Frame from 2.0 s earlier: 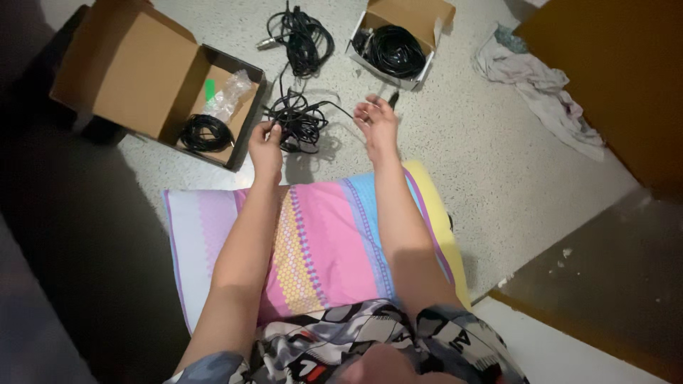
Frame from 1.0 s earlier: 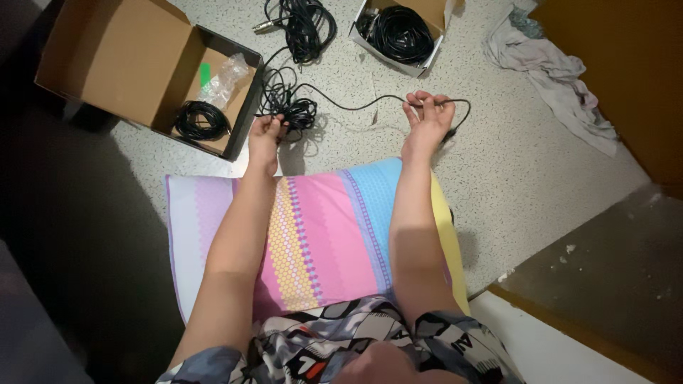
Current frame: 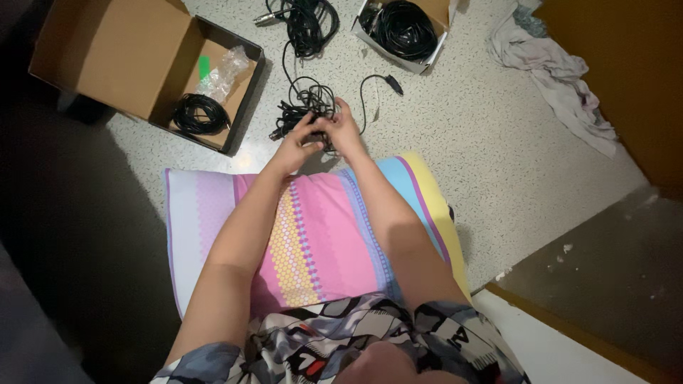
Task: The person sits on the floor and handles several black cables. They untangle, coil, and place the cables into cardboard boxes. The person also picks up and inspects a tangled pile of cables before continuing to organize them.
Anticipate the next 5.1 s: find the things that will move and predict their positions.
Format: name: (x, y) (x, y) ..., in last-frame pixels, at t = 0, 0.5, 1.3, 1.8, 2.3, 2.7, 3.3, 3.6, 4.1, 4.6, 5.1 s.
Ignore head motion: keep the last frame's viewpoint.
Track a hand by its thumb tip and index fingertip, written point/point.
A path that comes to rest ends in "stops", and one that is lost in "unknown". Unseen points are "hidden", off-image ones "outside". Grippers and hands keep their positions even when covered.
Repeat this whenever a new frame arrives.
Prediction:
tangled bunch of black cables: (307, 112) (323, 103) (312, 114) (324, 119) (324, 125) (330, 124) (321, 106) (315, 116) (319, 114) (320, 117) (319, 120)
left hand: (323, 145)/(324, 123) (286, 118)/(277, 109) (275, 102)/(276, 95) (263, 104)/(254, 67) (298, 137)/(311, 130) (257, 99)/(265, 94) (281, 105)/(282, 93) (281, 103)/(291, 90) (282, 110)/(299, 93) (288, 106)/(286, 103) (283, 104)/(284, 105)
right hand: (320, 121)/(336, 98) (339, 112)/(341, 94) (335, 117)/(333, 100) (361, 112)/(376, 84) (331, 99)/(337, 89) (352, 107)/(353, 106) (353, 90)/(341, 88) (327, 110)/(318, 103) (334, 109)/(326, 99) (317, 120)/(310, 106) (316, 118)/(314, 95)

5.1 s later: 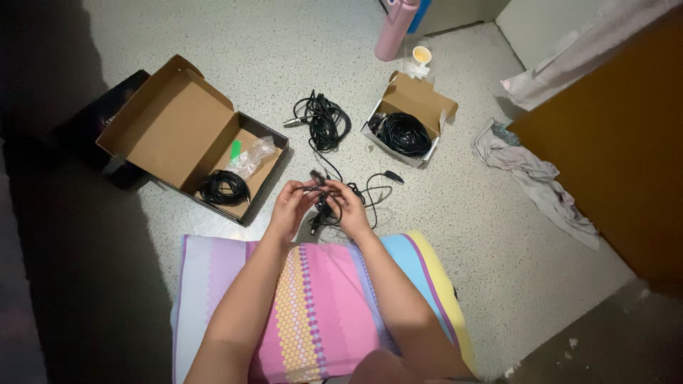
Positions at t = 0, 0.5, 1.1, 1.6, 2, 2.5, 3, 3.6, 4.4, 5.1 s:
tangled bunch of black cables: (329, 203) (336, 205) (339, 196) (343, 197) (334, 199) (328, 208) (333, 202) (334, 204) (337, 202) (330, 204)
left hand: (300, 188)/(301, 189) (266, 179)/(302, 175) (249, 170)/(286, 170) (279, 183)/(280, 178) (321, 206)/(316, 186) (321, 207)/(317, 205) (321, 204)/(322, 201) (282, 197)/(287, 195) (268, 185)/(285, 177) (300, 184)/(306, 169)
right hand: (326, 200)/(326, 183) (322, 219)/(322, 194) (390, 176)/(381, 174) (400, 177)/(381, 169) (378, 183)/(354, 174) (353, 193)/(340, 185) (328, 210)/(330, 203) (366, 185)/(363, 184) (358, 187)/(356, 184) (340, 205)/(339, 183)

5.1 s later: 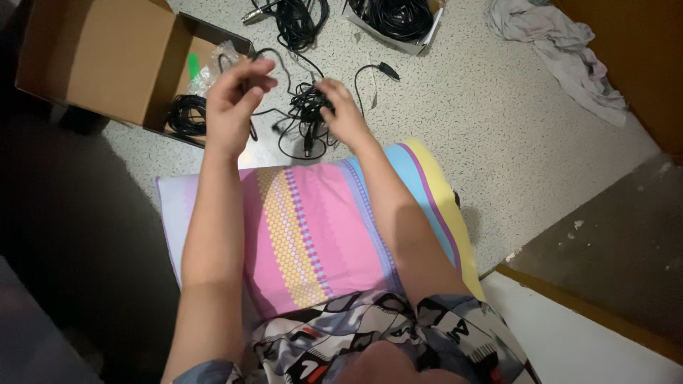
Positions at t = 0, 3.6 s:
tangled bunch of black cables: (307, 112) (324, 175)
left hand: (261, 92)/(262, 70) (171, 53)/(212, 51)

